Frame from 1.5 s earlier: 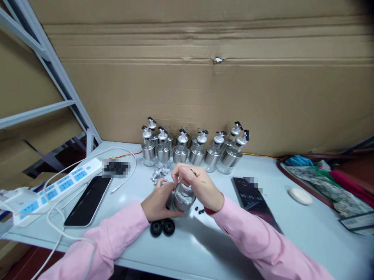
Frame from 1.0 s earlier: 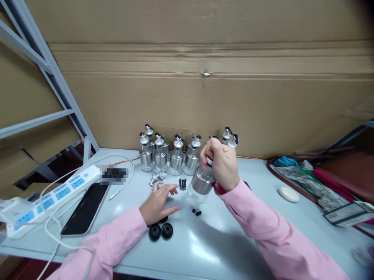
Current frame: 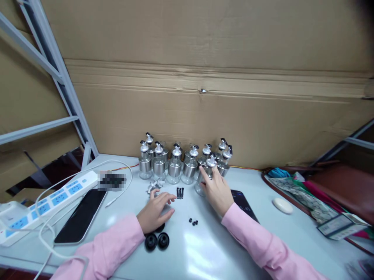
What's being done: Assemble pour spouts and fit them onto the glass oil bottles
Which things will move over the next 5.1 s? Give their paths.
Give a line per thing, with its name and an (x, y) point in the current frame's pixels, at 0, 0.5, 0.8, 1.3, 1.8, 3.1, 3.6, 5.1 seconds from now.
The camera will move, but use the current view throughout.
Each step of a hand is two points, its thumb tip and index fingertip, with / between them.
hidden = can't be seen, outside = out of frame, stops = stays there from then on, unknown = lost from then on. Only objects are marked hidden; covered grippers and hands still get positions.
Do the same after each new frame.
glass oil bottle with steel sleeve: (204, 179) (204, 169) stops
assembled pour spout with black lever: (211, 161) (209, 151) stops
silver pour spout body: hidden hidden (155, 186) (159, 192) (162, 194) (176, 201) (179, 201) (179, 203)
left hand: (171, 209)/(177, 200) (166, 198)/(172, 193) (156, 192)/(158, 183) (158, 199)/(164, 191) (166, 197)/(165, 194) (171, 207)/(175, 203) (172, 206)/(177, 203) (179, 216)/(180, 202)
right hand: (204, 180)/(201, 167) (209, 172)/(201, 159) (195, 184)/(194, 176) (189, 196)/(184, 190) (191, 195)/(187, 187) (184, 207)/(180, 202) (187, 200)/(181, 194) (191, 213)/(189, 215)

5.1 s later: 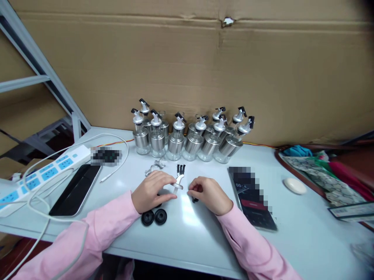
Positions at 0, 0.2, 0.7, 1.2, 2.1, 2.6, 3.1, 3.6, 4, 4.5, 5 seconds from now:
silver pour spout body: (178, 184) (179, 183) (179, 184) (180, 184) (181, 184) (184, 186) (193, 184) (182, 200) (178, 199) (190, 185) (192, 185)
small black spout tip cap: (190, 191) (190, 188) (190, 190) (188, 177) (190, 178) (192, 178) (197, 173) (184, 186) (183, 189) (195, 175) (197, 175)
black ribbed rubber stopper: (158, 205) (158, 205) (158, 205) (158, 205) (158, 205) (158, 205) (158, 205) (162, 194) (165, 190) (176, 182) (175, 183)
left hand: (177, 197)/(179, 183) (176, 196)/(178, 182) (177, 197)/(178, 183) (177, 197)/(179, 184) (176, 199)/(180, 184) (173, 192)/(176, 183) (171, 191)/(164, 194) (167, 179)/(170, 178) (162, 175)/(168, 174) (164, 182)/(172, 181) (169, 186)/(172, 185)
right hand: (190, 190)/(189, 192) (191, 180)/(190, 183) (189, 186)/(189, 187) (189, 177)/(188, 176) (191, 175)/(180, 174) (193, 175)/(183, 179) (196, 168)/(194, 179) (184, 181)/(177, 191) (184, 185)/(177, 191) (194, 170)/(186, 179) (194, 170)/(188, 179)

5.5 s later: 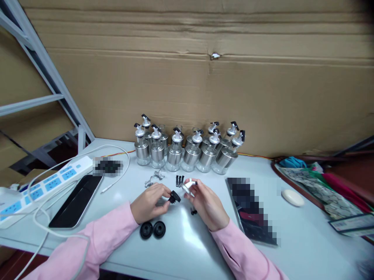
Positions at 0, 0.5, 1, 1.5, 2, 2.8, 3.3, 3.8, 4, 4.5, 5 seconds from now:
silver pour spout body: (188, 187) (186, 188) (180, 192) (175, 193) (175, 192) (176, 194) (176, 193) (173, 194) (174, 194) (173, 197) (172, 199)
black ribbed rubber stopper: (174, 198) (175, 197) (175, 197) (173, 199) (175, 198) (175, 201) (176, 199) (174, 200) (175, 201) (174, 202) (172, 206)
left hand: (168, 200)/(169, 201) (167, 200)/(169, 200) (168, 202)/(172, 193) (167, 205)/(173, 191) (168, 207)/(175, 191) (168, 207)/(173, 197) (170, 204)/(173, 193) (168, 205)/(171, 199) (169, 206)/(171, 199) (170, 209)/(170, 203) (167, 212)/(167, 209)
right hand: (197, 179)/(189, 180) (195, 181)/(186, 181) (191, 184)/(182, 186) (172, 209)/(170, 190) (177, 209)/(172, 189) (177, 210)/(171, 194) (179, 210)/(178, 195) (179, 208)/(178, 199) (179, 210)/(178, 199) (179, 212)/(173, 198) (178, 215)/(172, 202)

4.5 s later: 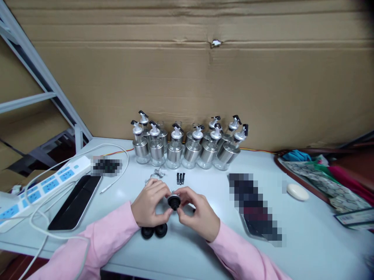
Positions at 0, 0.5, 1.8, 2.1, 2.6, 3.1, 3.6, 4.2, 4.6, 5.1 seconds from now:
small black spout tip cap: hidden hidden hidden (169, 182) (171, 182) (177, 186) (176, 186) (176, 186) (172, 184) (175, 186)
black ribbed rubber stopper: (174, 202) (173, 206) (174, 199) (168, 200) (165, 200) (164, 200) (163, 201) (163, 201) (162, 200) (162, 198)
black plastic spout lever: (183, 178) (183, 178) (183, 178) (183, 178) (183, 178) (183, 178) (183, 178) (184, 179) (202, 184) (191, 181)
left hand: (170, 208)/(170, 203) (168, 212)/(167, 208) (172, 205)/(176, 194) (167, 203)/(174, 197) (163, 204)/(174, 196) (161, 202)/(173, 200) (163, 200)/(173, 200) (163, 202)/(172, 200) (163, 201)/(168, 200) (163, 201)/(174, 179)
right hand: (180, 212)/(173, 197) (180, 215)/(173, 201) (177, 203)/(179, 200) (187, 193)/(181, 192) (198, 214)/(191, 208) (189, 193)/(183, 192) (201, 194)/(193, 194) (185, 193)/(183, 180) (205, 187)/(204, 190) (194, 185)/(196, 187)

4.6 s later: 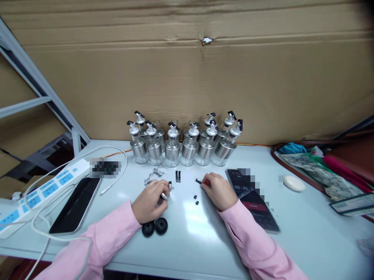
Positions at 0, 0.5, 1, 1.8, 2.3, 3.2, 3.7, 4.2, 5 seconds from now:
silver pour spout body: (168, 191) (167, 192) (169, 195) (169, 199) (170, 201) stops
black plastic spout lever: (199, 181) (189, 178) (180, 184) (177, 192) (177, 194) stops
left hand: (162, 200)/(167, 198) (162, 200)/(172, 177) (164, 200)/(174, 179) (165, 203)/(179, 186) (166, 206)/(178, 188) (165, 204)/(178, 188) (167, 204)/(178, 189) (166, 206)/(177, 192) (166, 205)/(179, 188)
right hand: (204, 184)/(202, 187) (192, 183)/(194, 185) (181, 190)/(187, 193) (177, 201)/(179, 193) (176, 205)/(179, 198) (176, 202)/(173, 198) stops

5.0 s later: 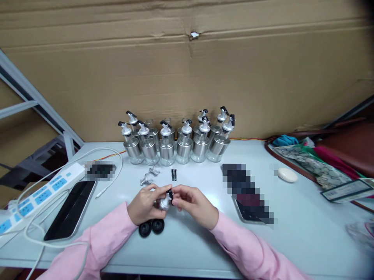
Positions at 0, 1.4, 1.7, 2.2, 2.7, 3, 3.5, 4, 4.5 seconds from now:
right hand: (170, 201)/(168, 198) (173, 197)/(172, 191) (173, 198)/(174, 189) (174, 197)/(175, 194) (175, 197)/(176, 194) (174, 195)/(178, 193) (175, 196)/(176, 192) (175, 196)/(174, 192) (173, 201)/(171, 192)

